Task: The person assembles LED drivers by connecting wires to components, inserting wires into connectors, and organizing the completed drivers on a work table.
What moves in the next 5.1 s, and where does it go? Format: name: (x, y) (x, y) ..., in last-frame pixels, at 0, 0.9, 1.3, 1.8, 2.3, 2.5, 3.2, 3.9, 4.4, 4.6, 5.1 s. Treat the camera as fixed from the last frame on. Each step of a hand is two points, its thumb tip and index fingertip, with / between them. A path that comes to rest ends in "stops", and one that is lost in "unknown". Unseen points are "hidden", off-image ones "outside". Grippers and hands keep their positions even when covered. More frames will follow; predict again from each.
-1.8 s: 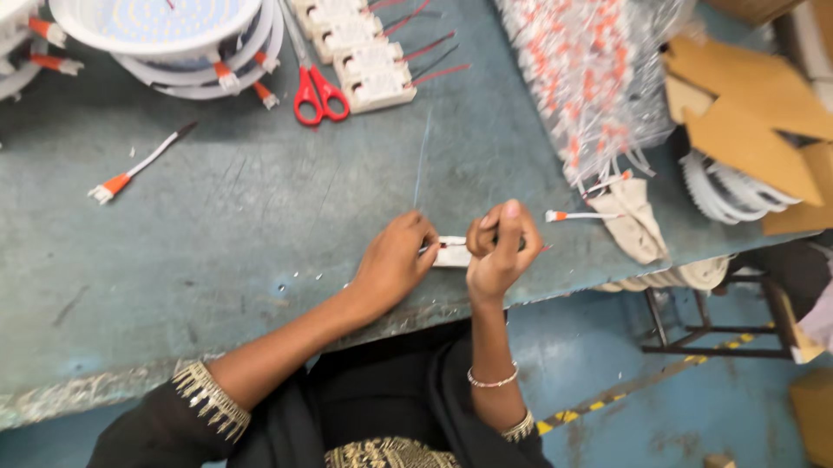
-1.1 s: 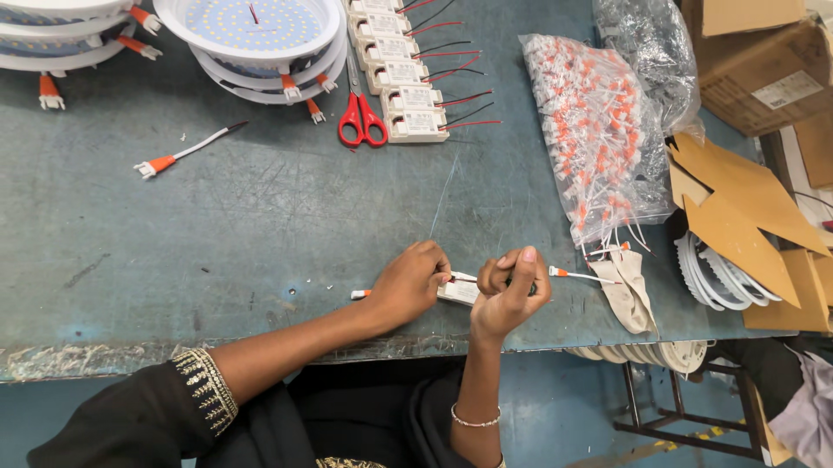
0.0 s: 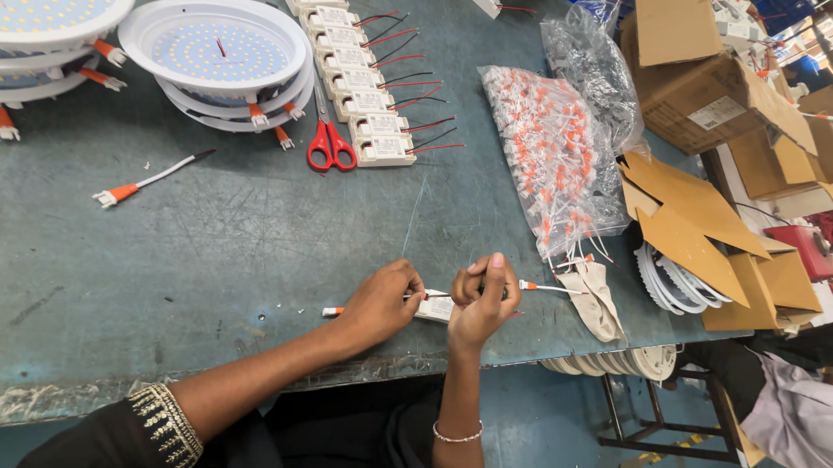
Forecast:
green-handled screwdriver: (476, 291) (464, 332) (476, 353) (486, 301) (513, 309) (523, 312) (548, 322) (552, 316) stops
white LED driver: (437, 307) (426, 329) (431, 350) (436, 327) (460, 335) (468, 340) (488, 344) (477, 332) stops
white wire with orange connector: (341, 311) (321, 330) hidden hidden hidden hidden hidden hidden (372, 321) (366, 331) (378, 304)
left hand: (422, 297)/(416, 293) (412, 317)/(405, 311) (418, 331)/(414, 329) (412, 306)/(407, 304) (439, 316)/(437, 311) (446, 325)/(446, 319) (468, 329)/(467, 325) (462, 317)/(452, 310) (458, 314)/(456, 308) (457, 319)/(456, 309) (456, 312)/(445, 312)
right hand: (501, 260)/(476, 276) (489, 298)/(460, 315) (492, 304)/(460, 321) (517, 259)/(486, 278) (549, 268)/(517, 289) (559, 273)/(528, 294) (584, 279)/(551, 300) (580, 271)/(546, 290) stops

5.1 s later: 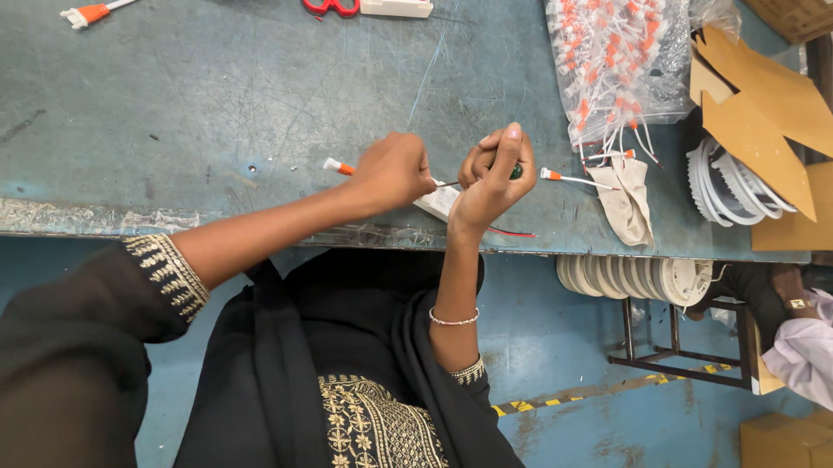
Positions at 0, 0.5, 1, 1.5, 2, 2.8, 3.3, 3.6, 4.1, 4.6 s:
green-handled screwdriver: (488, 175) (484, 170) (488, 160) (498, 161) (473, 203) (478, 203) (531, 182) (567, 40) hidden hidden
white LED driver: (440, 200) (442, 199) (440, 198) (447, 186) (446, 184) (453, 175) (499, 154) (538, 35) outside outside
white wire with orange connector: (351, 170) (352, 166) (361, 150) (364, 165) (351, 155) (364, 119) (449, 94) outside outside outside
white LED driver: (396, 7) (396, 7) (396, 7) (396, 7) (396, 7) (396, 7) (396, 7) (396, 7) outside (429, 36)
left hand: (424, 184)/(415, 183) (418, 173)/(418, 177) (427, 175)/(419, 164) (425, 173)/(426, 161) (419, 170)/(426, 152) (431, 155)/(438, 147) (460, 129)/(463, 110) (462, 158)/(462, 148) (450, 195)/(443, 190) (451, 180)/(445, 177)
right hand: (521, 130)/(488, 152) (518, 124)/(487, 148) (513, 109)/(485, 136) (517, 112)/(485, 136) (440, 196)/(463, 168) (443, 186)/(472, 162) (500, 163)/(510, 151) (532, 22)/(544, 43) outside outside

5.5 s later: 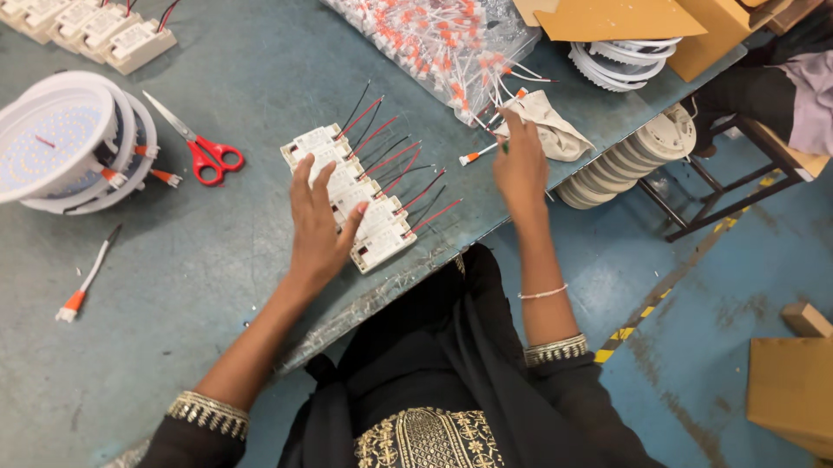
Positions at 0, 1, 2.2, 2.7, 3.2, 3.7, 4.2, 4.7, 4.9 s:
green-handled screwdriver: (505, 148) (483, 263) (447, 276) (420, 294) (441, 267) (417, 233) (414, 238) (322, 189) (284, 169)
white wire with orange connector: (485, 151) (409, 274) (402, 279) (397, 269) (395, 269) (370, 270) (351, 267) (352, 266) (324, 266)
white LED driver: (384, 244) (389, 243) (389, 243) (389, 243) (389, 243) (389, 243) (386, 242) (395, 257) (395, 258)
left hand: (363, 205)/(328, 163) (391, 293)/(398, 286) (401, 285)/(401, 278) (395, 271)/(399, 268) (398, 274)/(399, 275) (377, 271)/(376, 274) (359, 265)/(360, 267) (359, 264)/(359, 265) (330, 262)/(331, 260)
right hand: (501, 142)/(503, 113) (444, 261)/(439, 252) (414, 269)/(412, 274) (414, 261)/(413, 269) (410, 263)/(410, 266) (392, 238)/(397, 232) (388, 235)/(394, 220) (398, 253)/(404, 237) (393, 247)/(397, 227)

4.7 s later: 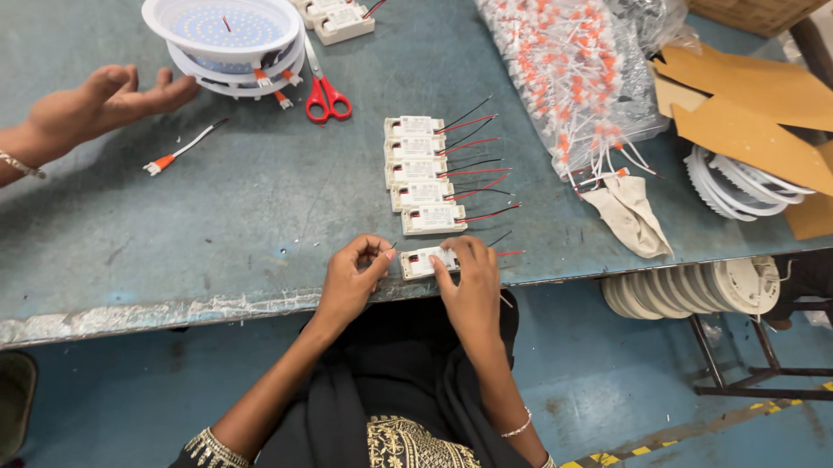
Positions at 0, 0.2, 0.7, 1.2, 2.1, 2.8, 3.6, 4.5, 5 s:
green-handled screwdriver: (393, 169) (369, 136) (313, 57) (256, 89) (139, 155) (430, 274) (463, 263) (445, 253) (453, 253)
white wire with orange connector: (383, 252) (358, 238) (267, 251) (275, 274) (265, 269) (367, 273) (397, 274) stops
stack of round LED lights: (229, 36) (229, 36) (204, 45) (71, 103) outside hidden hidden hidden hidden
white wire with orange connector: (184, 148) (184, 148) (184, 148) (184, 148) (74, 223) (219, 141) stops
left hand: (392, 253)/(391, 254) (367, 236)/(368, 236) (273, 243)/(270, 244) (283, 257)/(279, 253) (270, 263)/(268, 261) (374, 271)/(376, 269) (412, 266)/(408, 262) stops
right hand: (432, 260)/(445, 248) (431, 253)/(444, 235) outside/(268, 32) (94, 13)/(134, 40) (116, 202)/(103, 197) (392, 280)/(390, 254) (531, 229)/(506, 276) (476, 220)/(480, 267) (490, 219)/(490, 265)

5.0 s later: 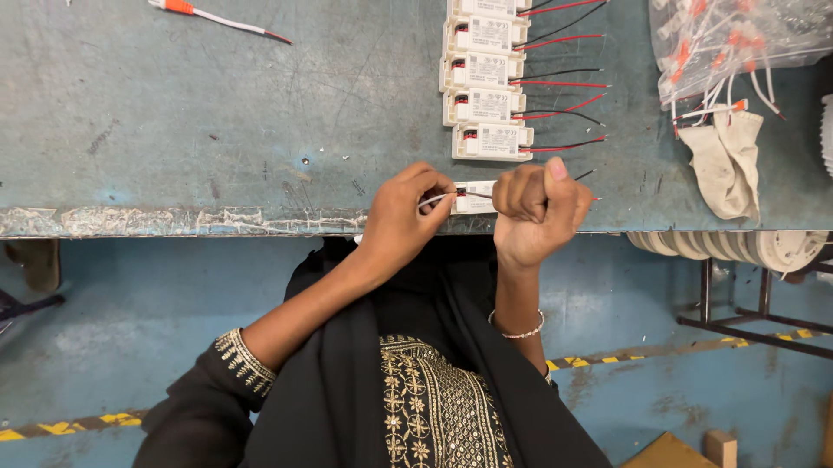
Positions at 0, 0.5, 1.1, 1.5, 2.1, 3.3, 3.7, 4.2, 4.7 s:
green-handled screwdriver: (505, 199) (502, 197) (500, 193) (499, 195) (496, 196) (497, 198) (493, 201) stops
white wire with orange connector: (433, 200) (435, 201) (438, 205) (419, 217) (425, 218) (444, 205) (443, 205) (448, 199) (421, 213)
right hand: (563, 169)/(546, 219) (564, 166)/(546, 217) (554, 158)/(543, 209) (549, 159)/(541, 212) (547, 161)/(542, 211) (550, 167)/(542, 216) (542, 170)/(534, 216) (530, 171)/(520, 220) (513, 180)/(500, 221)

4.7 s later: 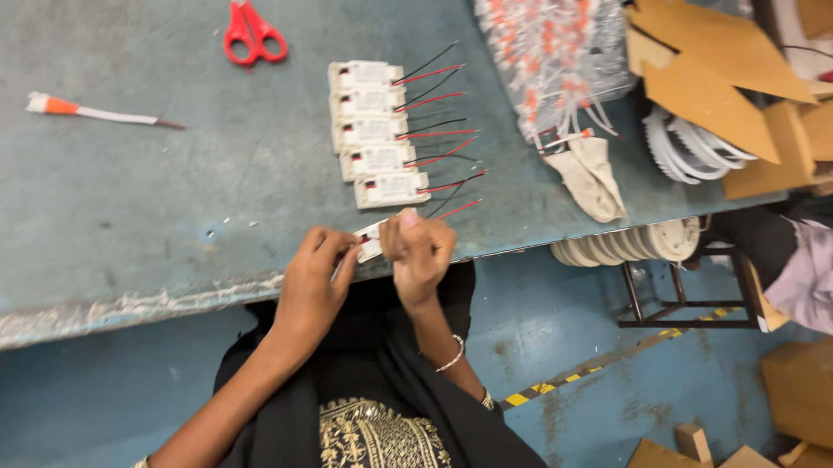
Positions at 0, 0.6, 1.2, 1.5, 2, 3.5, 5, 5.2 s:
green-handled screwdriver: (397, 242) (394, 261) (426, 227) (430, 229) (437, 227) (439, 225) (445, 224) (446, 223)
white wire with orange connector: (340, 264) (343, 233) (373, 232) (371, 234) (375, 233) stops
white LED driver: (377, 239) (413, 230) (408, 235) (409, 235) (416, 233) stops
left hand: (356, 252)/(352, 243) (361, 232)/(354, 225) (394, 231)/(388, 224) stops
right hand: (413, 217)/(412, 256) (377, 219)/(366, 246) (438, 195)/(436, 238) (447, 193)/(443, 238) (456, 188)/(451, 233) (459, 184)/(452, 230) (483, 175)/(477, 223) (485, 177)/(480, 224)

